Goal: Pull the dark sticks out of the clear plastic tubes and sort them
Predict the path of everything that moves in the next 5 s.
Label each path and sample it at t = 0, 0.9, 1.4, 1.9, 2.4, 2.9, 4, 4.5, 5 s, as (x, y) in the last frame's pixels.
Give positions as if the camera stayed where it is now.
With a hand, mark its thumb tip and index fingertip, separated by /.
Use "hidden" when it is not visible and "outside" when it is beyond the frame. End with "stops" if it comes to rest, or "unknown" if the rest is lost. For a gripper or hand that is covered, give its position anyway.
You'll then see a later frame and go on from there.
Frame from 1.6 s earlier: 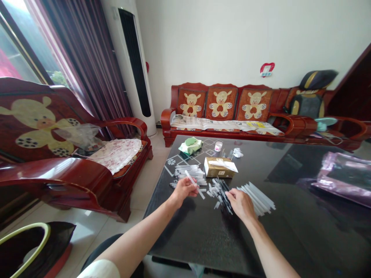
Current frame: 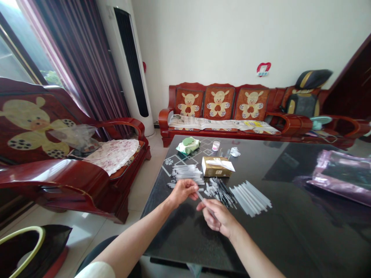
clear plastic tube: (205, 203) (204, 198) (251, 195) hidden hidden hidden hidden hidden hidden
left hand: (200, 187)/(199, 190) (201, 188)/(202, 194) (199, 189)/(198, 191) (201, 190)/(200, 191) (191, 189)/(194, 188) (189, 191)/(189, 191) (198, 184)/(196, 184) stops
right hand: (205, 197)/(199, 208) (206, 199)/(207, 207) (252, 192)/(253, 196) (221, 191)/(218, 191) (220, 191)/(221, 201) (226, 188)/(223, 190) (207, 194)/(203, 203) (206, 196)/(205, 202) (206, 195)/(204, 201)

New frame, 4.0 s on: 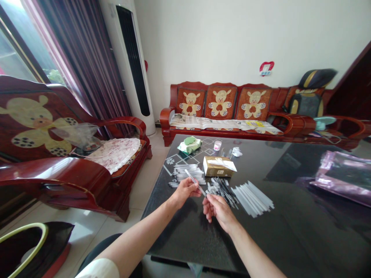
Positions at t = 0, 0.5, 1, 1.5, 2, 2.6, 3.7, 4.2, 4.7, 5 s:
clear plastic tube: (195, 182) (195, 183) (195, 183) (195, 183) (195, 183) (195, 183) (195, 182) (182, 174) (192, 179) (201, 188)
thin dark stick: hidden hidden hidden hidden hidden hidden (212, 198) (217, 197) (228, 194) hidden
left hand: (199, 184)/(198, 184) (200, 184)/(198, 184) (199, 184)/(198, 184) (198, 183)/(197, 184) (199, 184)/(197, 184) (199, 184)/(197, 184) (197, 182)/(195, 182) (188, 174)/(186, 174) (195, 181)/(194, 180) (207, 193)/(204, 189)
right hand: (208, 194)/(204, 203) (207, 196)/(207, 202) (207, 195)/(206, 200) (207, 195)/(205, 201) (208, 194)/(204, 201) (208, 194)/(205, 201) (219, 192)/(216, 198) (221, 200)/(221, 206) (228, 193)/(228, 198) (208, 196)/(205, 204)

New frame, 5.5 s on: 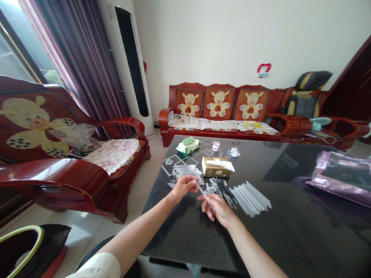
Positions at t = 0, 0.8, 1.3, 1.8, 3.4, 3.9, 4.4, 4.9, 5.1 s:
clear plastic tube: hidden hidden hidden hidden hidden (185, 176) (182, 167) (168, 165) (167, 166)
left hand: (198, 181)/(198, 181) (195, 181)/(193, 184) (196, 181)/(194, 184) (189, 177)/(189, 178) unknown

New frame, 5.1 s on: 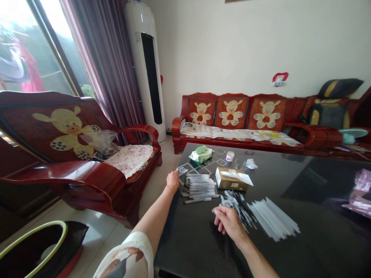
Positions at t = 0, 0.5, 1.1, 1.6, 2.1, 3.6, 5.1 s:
clear plastic tube: hidden hidden (201, 186) (205, 193) (202, 190) (197, 186) (213, 204)
left hand: (176, 175)/(178, 177) (193, 189)/(195, 189) (204, 192)/(202, 197) (212, 195)/(212, 198) (206, 189)/(205, 194) (202, 188)/(201, 188) (203, 187)/(203, 188)
right hand: (215, 210)/(213, 213) (216, 210)/(215, 217) (220, 203)/(216, 203) (216, 203)/(214, 209) (213, 206)/(214, 211) (221, 205)/(221, 214) (217, 204)/(212, 211)

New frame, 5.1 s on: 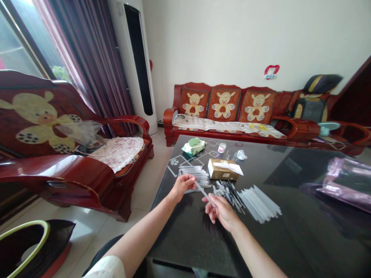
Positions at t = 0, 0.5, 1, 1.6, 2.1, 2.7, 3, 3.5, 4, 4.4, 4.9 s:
clear plastic tube: (205, 195) (207, 193) (206, 193) (229, 187) (258, 198) hidden hidden hidden hidden hidden hidden
clear plastic tube: hidden hidden hidden hidden hidden hidden hidden hidden hidden (188, 176) (198, 184)
left hand: (196, 179)/(196, 180) (199, 181)/(196, 183) (196, 179)/(193, 183) (193, 178)/(192, 180) (196, 183)/(196, 184) (204, 191)/(203, 188) (205, 193)/(205, 191) (193, 192)/(194, 192) (193, 195)/(196, 196) (191, 173)/(189, 176) (198, 181)/(195, 181)
right hand: (210, 194)/(205, 201) (208, 197)/(212, 205) (209, 198)/(210, 206) (233, 191)/(229, 191) (261, 202)/(260, 204) (216, 196)/(212, 192) (212, 199)/(209, 204) (234, 191)/(235, 194) (231, 190)/(231, 189) (212, 194)/(208, 194) (211, 193)/(207, 201)

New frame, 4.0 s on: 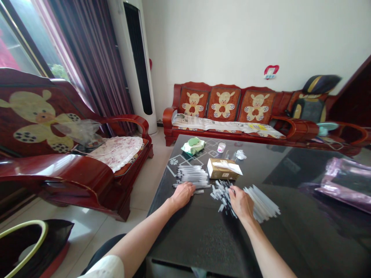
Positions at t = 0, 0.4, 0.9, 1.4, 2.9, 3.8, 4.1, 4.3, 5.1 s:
clear plastic tube: hidden (188, 175) (197, 184) (198, 186) (197, 186) (195, 184) (197, 184) (194, 181) (190, 179)
thin dark stick: hidden hidden hidden hidden hidden hidden hidden (211, 196) (231, 194)
left hand: (193, 195)/(195, 195) (190, 172)/(188, 175) (198, 181)/(195, 181) (198, 182)/(195, 183) (198, 182)/(195, 183) (194, 179)/(191, 181) (200, 183)/(197, 183) (195, 179)/(192, 179) (192, 177)/(189, 178)
right hand: (230, 189)/(230, 188) (211, 194)/(207, 194) (210, 193)/(206, 201) (209, 196)/(207, 202) (208, 196)/(208, 202) (226, 191)/(226, 192) (210, 194)/(206, 201) (212, 196)/(212, 203) (234, 195)/(234, 195)

